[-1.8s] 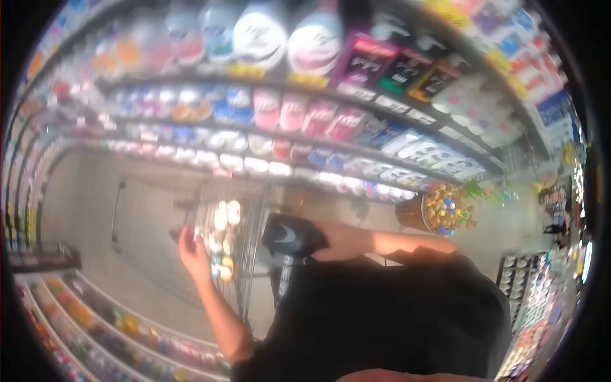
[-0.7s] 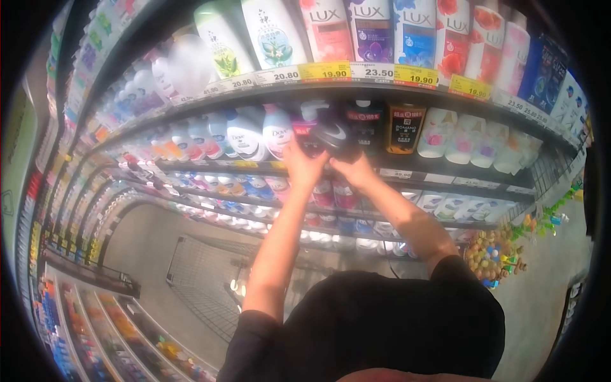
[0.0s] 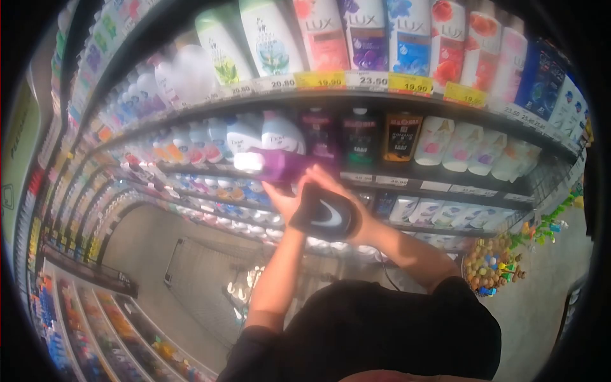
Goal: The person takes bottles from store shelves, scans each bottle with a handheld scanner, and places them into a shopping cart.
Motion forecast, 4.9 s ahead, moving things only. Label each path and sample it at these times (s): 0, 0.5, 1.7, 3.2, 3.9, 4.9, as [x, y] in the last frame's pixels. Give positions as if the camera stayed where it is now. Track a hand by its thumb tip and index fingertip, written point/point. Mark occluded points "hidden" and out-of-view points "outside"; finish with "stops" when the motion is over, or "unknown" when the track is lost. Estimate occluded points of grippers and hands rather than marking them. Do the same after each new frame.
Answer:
black handheld barcode scanner: [325, 213] [337, 266] [324, 267] [331, 270] [327, 271] [314, 275]
purple Romano pump bottle: [284, 167] [270, 259] [269, 261] [270, 263] [267, 266] [259, 268]
left hand: [289, 176]/[277, 165] [240, 246]/[276, 229] [237, 242]/[275, 227] [240, 248]/[279, 232] [235, 253]/[274, 236] [226, 253]/[263, 235]
right hand: [316, 233]/[311, 182] [349, 278]/[337, 258] [338, 275]/[333, 262] [350, 278]/[338, 265] [345, 281]/[333, 268] [327, 284]/[321, 272]

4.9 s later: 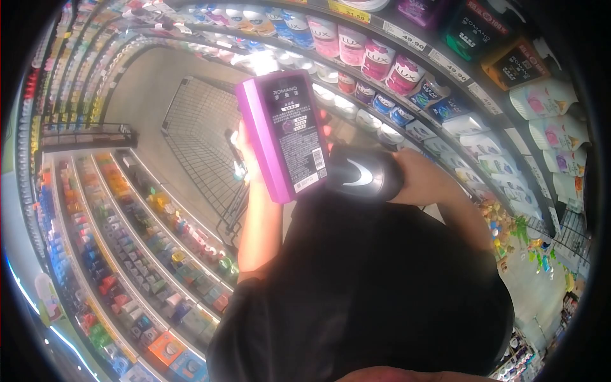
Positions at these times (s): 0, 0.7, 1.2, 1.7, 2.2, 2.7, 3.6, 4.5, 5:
black handheld barcode scanner: [365, 174] [364, 173] [364, 173] [358, 177] [325, 179] [257, 150] [255, 147] [258, 147] [252, 148]
purple Romano pump bottle: [284, 135] [287, 135] [287, 135] [281, 142] [245, 156] [178, 180] [194, 145] [221, 158] [212, 157]
left hand: [239, 111]/[305, 90] [246, 111]/[306, 96] [248, 111]/[303, 98] [243, 121]/[297, 106] [199, 146]/[258, 118] [167, 183]/[172, 163] [208, 146]/[195, 149] [227, 162]/[219, 162] [213, 160]/[205, 154]
right hand: [380, 197]/[373, 171] [385, 198]/[378, 171] [386, 197]/[377, 166] [379, 200]/[368, 174] [347, 200]/[327, 170] [265, 172]/[269, 162] [256, 165]/[258, 158] [258, 166]/[257, 158] [252, 166]/[253, 158]

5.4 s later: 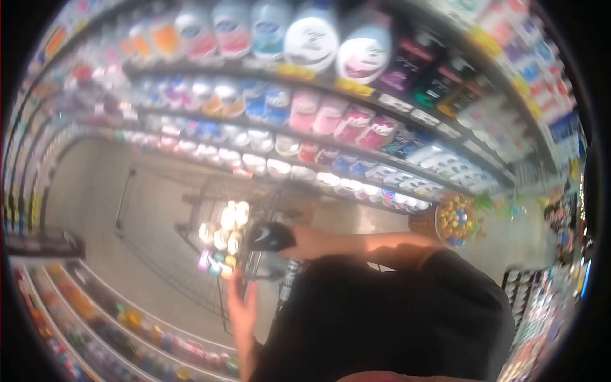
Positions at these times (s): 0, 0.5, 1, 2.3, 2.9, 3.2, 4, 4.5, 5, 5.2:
black handheld barcode scanner: [271, 237] [278, 218] [360, 177] [393, 65] [410, 67] [409, 73] [422, 102] [414, 112] [349, 140] [344, 151]
white Dove bottle with pink pump: [364, 53] [364, 53] [364, 53] [364, 45] [362, 59] [361, 60] [354, 71] [267, 105] [258, 152] [262, 154]
wire shopping cart: [200, 234] [187, 227] [179, 217] [190, 178] stops
left hand: [255, 284]/[238, 272] [266, 275]/[215, 260] [237, 267]/[195, 252] [374, 74]/[361, 41] [376, 71]/[357, 37] [382, 75]/[351, 38] [398, 86]/[359, 44] [260, 83]/[296, 71] [233, 135]/[273, 116] [232, 137]/[276, 117]
right hand: [283, 251]/[284, 245] [289, 237]/[285, 228] [358, 196]/[356, 195] [392, 89]/[395, 53] [401, 83]/[397, 73] [402, 83]/[402, 75] [402, 110]/[405, 79] [400, 147]/[385, 132] [372, 154]/[353, 144] [371, 163]/[350, 154]

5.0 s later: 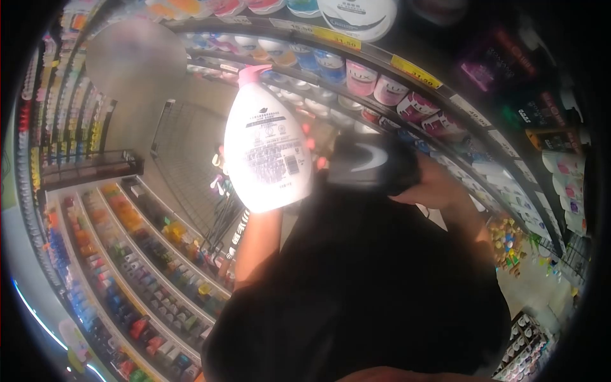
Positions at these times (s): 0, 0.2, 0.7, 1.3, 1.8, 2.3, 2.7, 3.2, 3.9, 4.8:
black handheld barcode scanner: [372, 164] [361, 177] [367, 188] [374, 198] [375, 197] [371, 196] [367, 192] [363, 191] [365, 191] [303, 191]
white Dove bottle with pink pump: [267, 146] [270, 151] [279, 161] [288, 163] [286, 158] [283, 157] [278, 156] [273, 156] [278, 154] [227, 179]
left hand: [222, 145]/[282, 111] [218, 151]/[284, 114] [220, 162]/[293, 122] [225, 158]/[304, 122] [225, 151]/[304, 120] [222, 150]/[298, 116] [218, 151]/[295, 116] [214, 152]/[291, 117] [218, 149]/[293, 116] [187, 175]/[240, 143]
right hand: [393, 197]/[378, 170] [387, 206]/[371, 180] [391, 215]/[366, 179] [402, 222]/[375, 186] [401, 223]/[376, 184] [395, 221]/[371, 186] [389, 218]/[369, 184] [386, 215]/[367, 184] [387, 215]/[366, 180] [325, 209]/[298, 177]

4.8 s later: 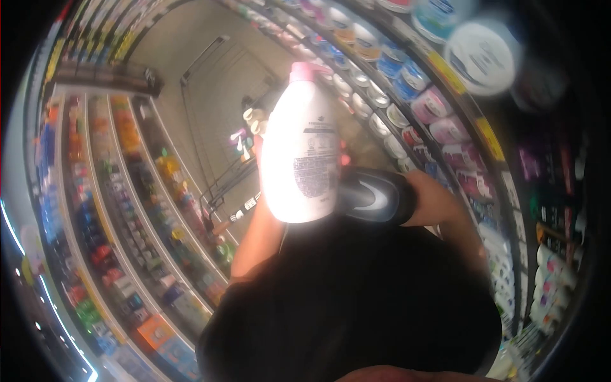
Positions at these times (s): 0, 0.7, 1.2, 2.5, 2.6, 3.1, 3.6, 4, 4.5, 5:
black handheld barcode scanner: [375, 197] [273, 144] [288, 134] [284, 118] [279, 117] [397, 129] [514, 86] [506, 96] [463, 165] [462, 226]
white Dove bottle with pink pump: [301, 150] [222, 112] [253, 84] [266, 95] [266, 95] [266, 95] [266, 95] [266, 95] [266, 95] hidden
white Dove bottle with blue pump: [482, 57] [482, 57] [482, 57] [482, 57] [482, 57] [482, 57] [485, 50] [483, 47] [451, 65] [367, 97]
left hand: [255, 125]/[328, 120] [216, 109]/[216, 95] [262, 83]/[251, 75] [256, 100]/[260, 100] [249, 101]/[255, 96] [272, 92]/[274, 79] [470, 64]/[454, 18] [486, 88]/[460, 25] [424, 52]/[466, 72] [291, 88]/[402, 72]
right hand: [392, 223]/[374, 181] [277, 161]/[280, 147] [285, 150]/[284, 142] [280, 138]/[282, 137] [273, 136]/[281, 130] [370, 151]/[397, 124] [493, 106]/[509, 91] [480, 114]/[512, 88] [445, 177]/[482, 142] [427, 240]/[459, 191]

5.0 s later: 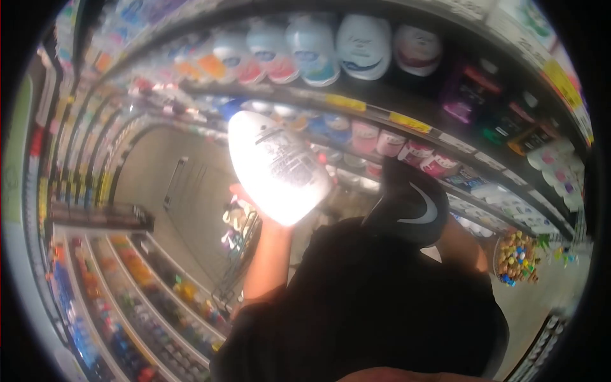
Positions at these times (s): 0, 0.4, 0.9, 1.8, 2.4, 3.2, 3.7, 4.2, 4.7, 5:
black handheld barcode scanner: [409, 205] [373, 213] [355, 219] [364, 227] [363, 225] [353, 221] [351, 219] [339, 225] [291, 247] [249, 260]
white Dove bottle with blue pump: [278, 166] [275, 195] [277, 200] [292, 202] [292, 201] [281, 201] [278, 199] [264, 215] [235, 245] [205, 260]
left hand: [226, 186]/[289, 135] [233, 202]/[292, 167] [224, 204]/[283, 166] [239, 205]/[292, 168] [240, 205]/[293, 169] [230, 204]/[277, 169] [232, 201]/[273, 169] [234, 205]/[260, 183] [198, 252]/[233, 217] [178, 273]/[204, 233]
right hand: [389, 236]/[384, 183] [388, 241]/[375, 199] [373, 240]/[356, 207] [382, 243]/[362, 214] [378, 242]/[359, 216] [368, 239]/[349, 212] [368, 237]/[349, 210] [360, 241]/[333, 218] [311, 258]/[282, 237] [263, 270]/[242, 255]

